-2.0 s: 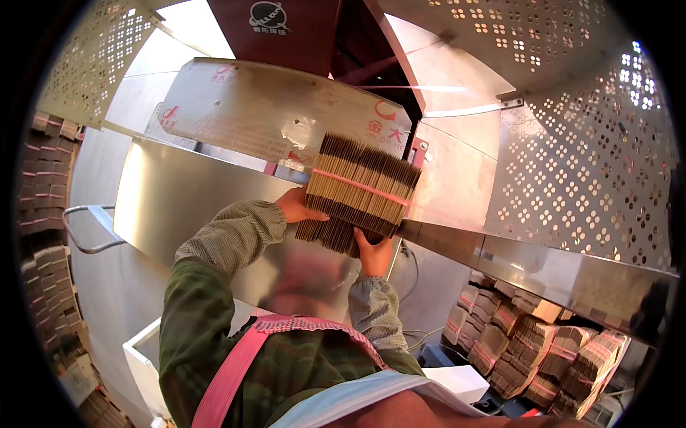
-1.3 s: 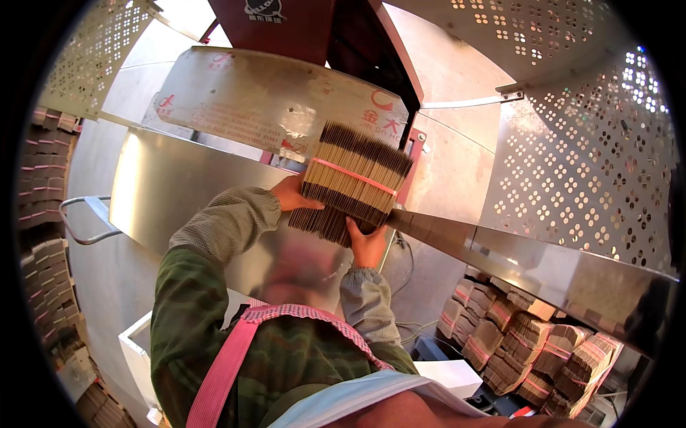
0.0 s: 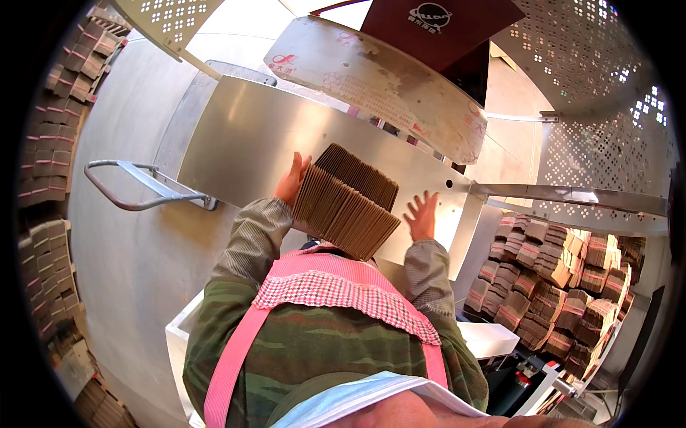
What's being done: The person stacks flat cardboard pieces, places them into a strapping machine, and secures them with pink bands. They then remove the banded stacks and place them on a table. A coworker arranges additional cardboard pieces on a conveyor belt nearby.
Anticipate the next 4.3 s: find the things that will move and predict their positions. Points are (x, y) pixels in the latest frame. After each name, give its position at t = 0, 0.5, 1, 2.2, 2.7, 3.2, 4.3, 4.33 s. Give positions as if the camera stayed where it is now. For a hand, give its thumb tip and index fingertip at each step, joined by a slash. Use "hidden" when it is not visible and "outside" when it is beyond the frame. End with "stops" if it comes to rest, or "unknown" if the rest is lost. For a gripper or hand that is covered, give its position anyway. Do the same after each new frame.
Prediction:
cardboard stack with pink band: (346, 201) (307, 187) (301, 196) (252, 141) (265, 121) hidden hidden hidden
left hand: (294, 154)/(316, 161) (252, 155)/(283, 161) (257, 160)/(270, 153) (220, 181)/(233, 187) (284, 186)/(273, 186) (423, 245)/(432, 229) (363, 378)/(375, 375) (363, 379)/(375, 377)
right hand: (438, 195)/(426, 193) (360, 153)/(339, 164) (322, 174)/(329, 159) (352, 249)/(357, 224) (398, 317)/(409, 311) (353, 357)/(354, 357) (268, 380)/(268, 376) (269, 379)/(268, 375)

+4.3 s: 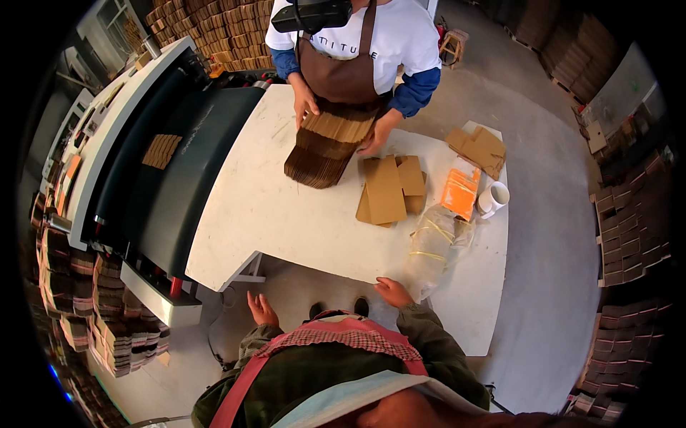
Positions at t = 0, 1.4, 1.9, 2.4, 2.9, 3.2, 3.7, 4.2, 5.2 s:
unbanded stack of flat cardboard pieces: (327, 144) (327, 144) (327, 144) (327, 144) (327, 144) (327, 144) (327, 144) (327, 144) (393, 203)
left hand: (260, 297)/(248, 292) (274, 249)/(263, 235) (285, 260)/(272, 242) (286, 260)/(274, 240) (286, 260)/(276, 239) (283, 260)/(275, 240) (271, 258)/(266, 240) (303, 205)/(309, 202) (349, 196)/(347, 192)
right hand: (375, 288)/(377, 281) (355, 271)/(363, 266) (376, 271)/(386, 265) (380, 269)/(390, 263) (381, 266)/(388, 260) (379, 274)/(385, 269) (382, 288)/(386, 285) (445, 237)/(439, 231) (435, 224)/(427, 217)

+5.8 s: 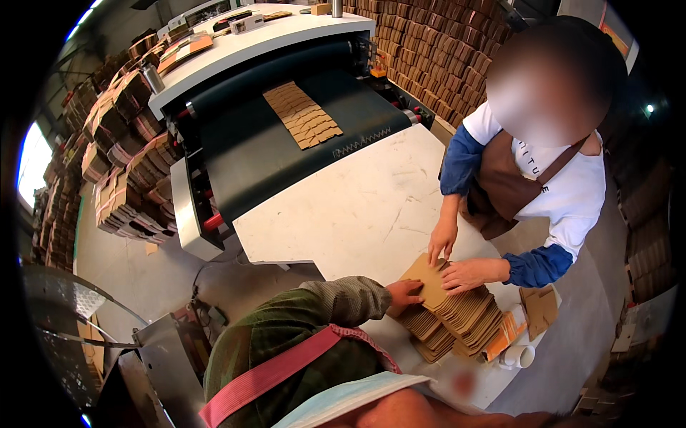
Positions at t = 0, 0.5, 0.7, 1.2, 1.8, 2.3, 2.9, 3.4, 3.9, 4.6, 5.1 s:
unbanded stack of flat cardboard pieces: (450, 314) (445, 309) (443, 306) (443, 301) (450, 303) (483, 299) (490, 307) (488, 302) (486, 304) (481, 307) (469, 303)
right hand: (458, 377)/(465, 372) (455, 371)/(464, 366) (445, 372)/(456, 369) (466, 359)/(475, 358) (485, 362)/(478, 352) stops

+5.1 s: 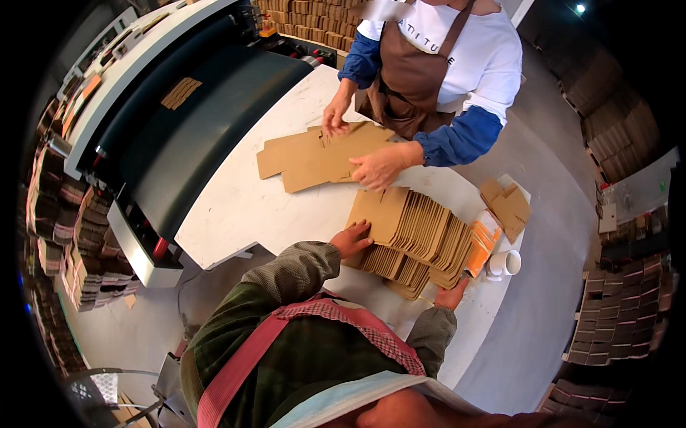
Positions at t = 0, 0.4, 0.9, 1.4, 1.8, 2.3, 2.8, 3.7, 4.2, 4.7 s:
left hand: (371, 242)/(367, 223) (372, 246)/(367, 231) (322, 203)/(325, 202) (380, 225)/(368, 212) (379, 231)/(370, 210) stops

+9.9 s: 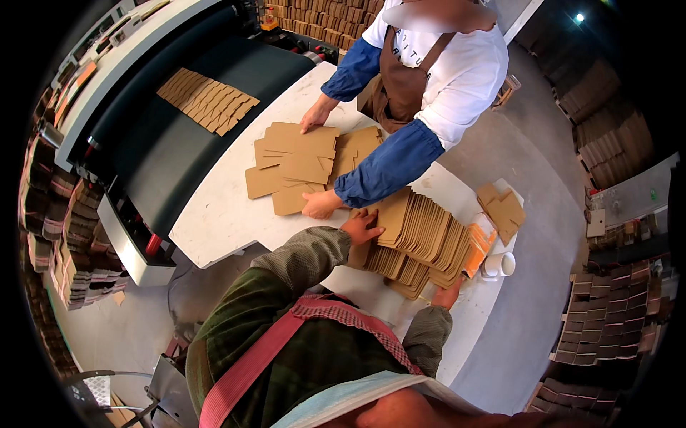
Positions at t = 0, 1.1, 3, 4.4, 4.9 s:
unbanded stack of flat cardboard pieces: (411, 240) (410, 238) (407, 237) (385, 233) (378, 219)
left hand: (383, 231)/(376, 209) (381, 231)/(373, 210) (382, 233)/(374, 211) (340, 195)/(346, 186) (321, 182)/(331, 179)
right hand: (464, 279)/(457, 271) (463, 279)/(456, 270) (461, 277)/(457, 269) (442, 247)/(432, 238) (424, 244)/(416, 240)

